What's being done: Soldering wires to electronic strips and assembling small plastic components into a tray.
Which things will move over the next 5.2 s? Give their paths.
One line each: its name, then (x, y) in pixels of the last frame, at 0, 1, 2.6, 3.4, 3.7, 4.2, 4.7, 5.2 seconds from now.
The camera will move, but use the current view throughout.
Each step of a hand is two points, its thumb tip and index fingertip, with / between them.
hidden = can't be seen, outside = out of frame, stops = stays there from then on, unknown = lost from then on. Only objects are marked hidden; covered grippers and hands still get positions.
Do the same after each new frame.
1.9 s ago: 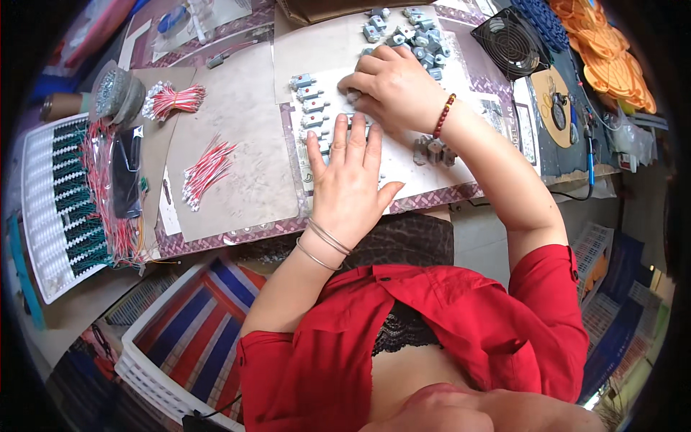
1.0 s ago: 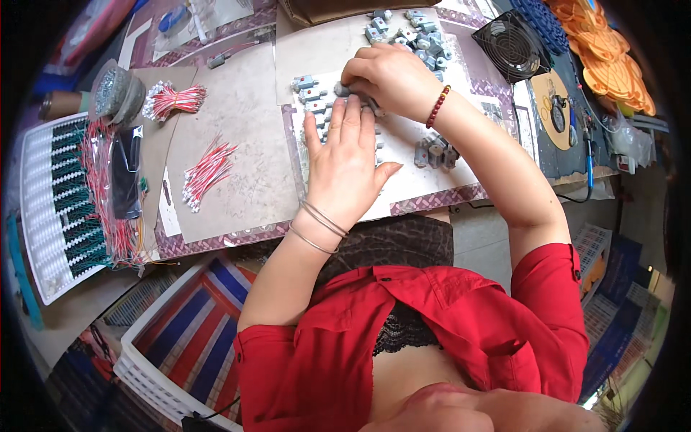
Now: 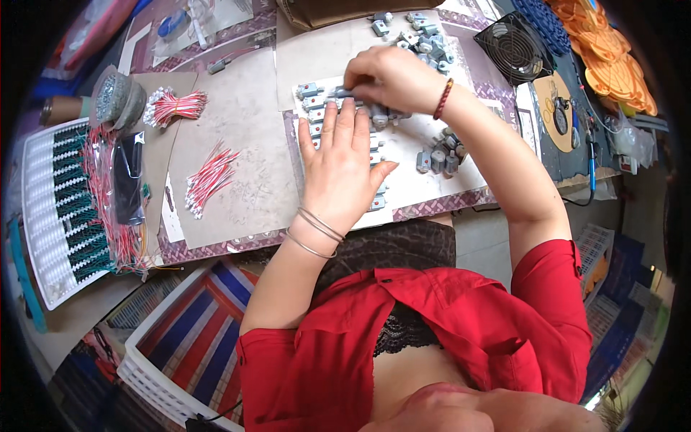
small grey motor: hidden hidden hidden (341, 64) (335, 71) (320, 74) stops
left hand: (387, 163)/(362, 111) (376, 145)/(350, 99) (338, 211)/(323, 179) (378, 213)/(380, 185) (376, 215)/(374, 186) (371, 183)/(324, 117) (405, 178)/(412, 135) (399, 145)/(406, 128)
right hand: (357, 87)/(350, 79) (357, 63)/(350, 55) (347, 174)/(348, 162) (341, 60)/(340, 50) (340, 68)/(338, 61) (339, 88)/(331, 59) (433, 158)/(438, 120) (422, 153)/(420, 132)

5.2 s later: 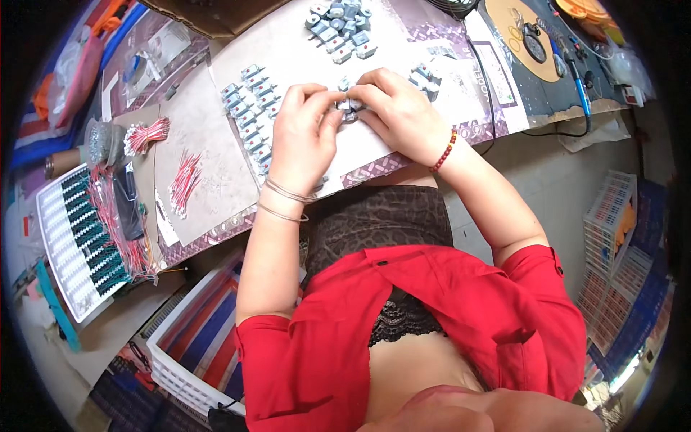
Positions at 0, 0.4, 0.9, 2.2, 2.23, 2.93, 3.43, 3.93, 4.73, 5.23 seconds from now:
left hand: (334, 112)/(335, 94) (315, 104)/(321, 83) (325, 112)/(329, 93) (364, 148)/(355, 102) (365, 152)/(354, 105) (380, 155)/(342, 102) (380, 160)/(361, 117) (379, 159)/(347, 107) (368, 112)/(334, 63) (382, 131)/(339, 79)
right hand: (364, 112)/(352, 93) (351, 102)/(339, 85) (361, 98)/(346, 84) (351, 87)/(339, 76) (352, 90)/(342, 80) (340, 80)/(338, 70) (326, 94)/(319, 89) (338, 58)/(323, 46) (329, 48)/(302, 43) (328, 55)/(316, 43)

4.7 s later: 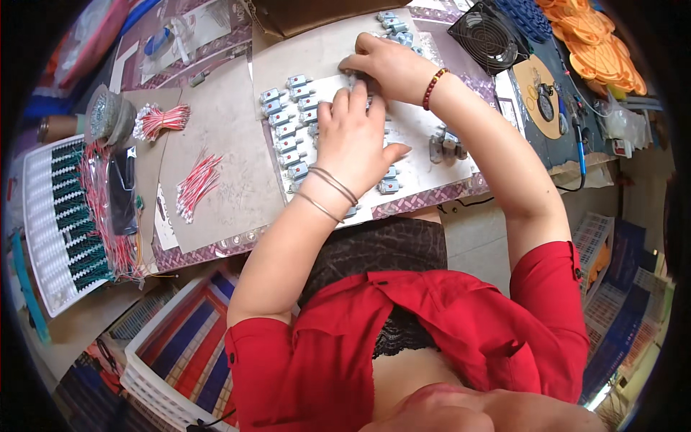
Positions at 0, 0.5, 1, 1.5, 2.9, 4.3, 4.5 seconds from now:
small grey motor: hidden (354, 83) (331, 88) hidden hidden hidden hidden
small grey motor: hidden hidden hidden hidden hidden (448, 174) (429, 179)
left hand: (400, 148)/(378, 94) (410, 169)/(381, 111) (395, 172)/(363, 118) (339, 76)/(331, 59) (409, 164)/(417, 147) (386, 160)/(389, 152) (397, 161)/(399, 154)
right hand: (372, 76)/(348, 65) (371, 83)/(362, 69) (343, 73)/(327, 65) (352, 66)/(336, 54) (430, 166)/(426, 148) (447, 187)/(450, 167) (440, 185)/(437, 173)

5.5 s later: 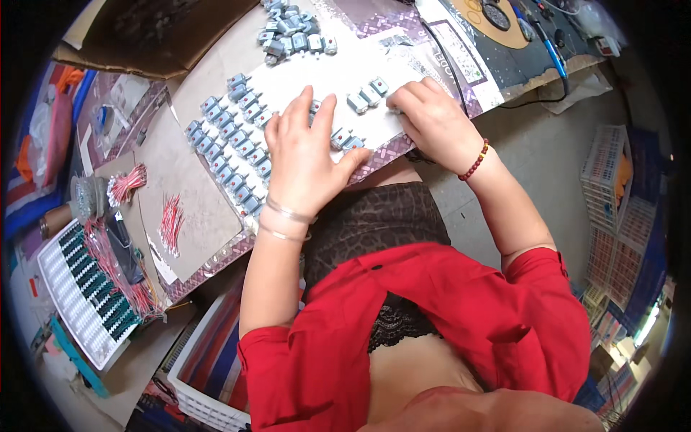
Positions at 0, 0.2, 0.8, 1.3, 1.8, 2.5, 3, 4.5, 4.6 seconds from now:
small grey motor: (369, 96) (374, 98) (368, 100) (363, 102) (328, 94) (327, 90) hidden hidden hidden
left hand: (355, 148)/(335, 101) (361, 158)/(333, 108) (346, 171)/(346, 157) (372, 155)/(339, 105) (367, 158)/(341, 119) (371, 158)/(336, 110) (378, 162)/(340, 111) (381, 157)/(342, 107) (381, 153)/(343, 104)
right hand: (407, 112)/(392, 100) (375, 111)/(374, 95) (336, 118)/(322, 116) (379, 100)/(355, 82) (344, 93)/(326, 77) (336, 93)/(313, 84) (298, 56)/(289, 53) (326, 65)/(311, 61) (328, 73)/(310, 67)

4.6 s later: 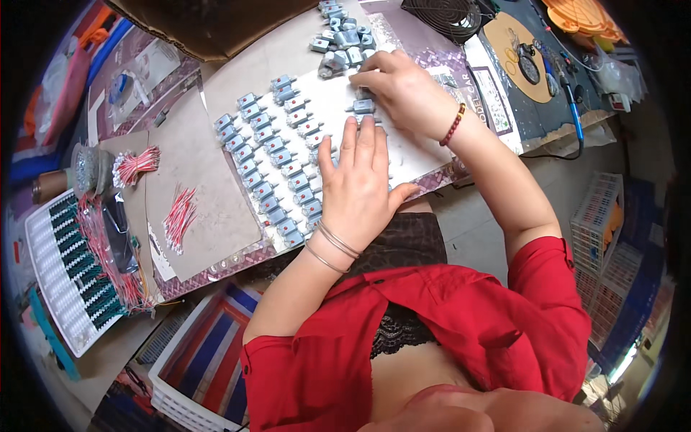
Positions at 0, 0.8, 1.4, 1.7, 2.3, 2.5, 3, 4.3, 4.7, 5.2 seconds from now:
small grey motor: (364, 93) (355, 86) (344, 91) hidden hidden hidden hidden hidden hidden hidden
small grey motor: hidden hidden hidden hidden hidden hidden hidden hidden (409, 118) (424, 154)
small grey motor: hidden hidden hidden hidden hidden hidden hidden hidden (408, 106) (418, 142)
small grey motor: hidden hidden hidden hidden hidden hidden hidden hidden (407, 93) (410, 130)
left hand: (408, 185)/(383, 131) (404, 173)/(376, 119) (400, 170)/(362, 120) (398, 158)/(369, 119) (398, 148)/(358, 99) (398, 137)/(358, 84) (388, 135)/(351, 81) (378, 147)/(360, 97) (382, 144)/(387, 120) (395, 131)/(407, 116)
right hand: (372, 96)/(355, 86) (367, 77)/(346, 67) (343, 80)/(323, 70) (310, 77)/(310, 67) (318, 63)/(309, 54) (332, 37)/(318, 28) (324, 68)/(327, 56) (424, 107)/(413, 85) (415, 131)/(416, 105) (406, 151)/(423, 122)

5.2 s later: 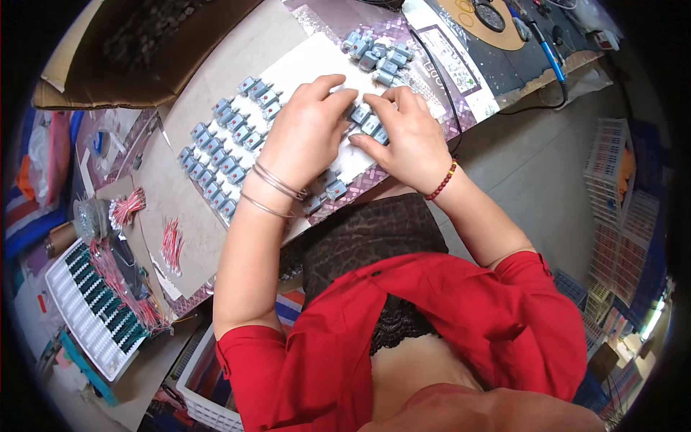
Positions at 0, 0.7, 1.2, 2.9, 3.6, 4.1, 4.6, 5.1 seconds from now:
small grey motor: hidden hidden hidden (332, 71) (305, 70) (303, 84) hidden hidden
left hand: (340, 120)/(349, 101) (320, 120)/(337, 100) (370, 165)/(357, 117) unknown
right hand: (360, 137)/(371, 101) (387, 144)/(376, 123) (350, 73)/(339, 55) (322, 54)/(321, 42) (313, 68)/(294, 65) (303, 63)/(313, 59) (302, 66)/(295, 57) (308, 57)/(280, 57)

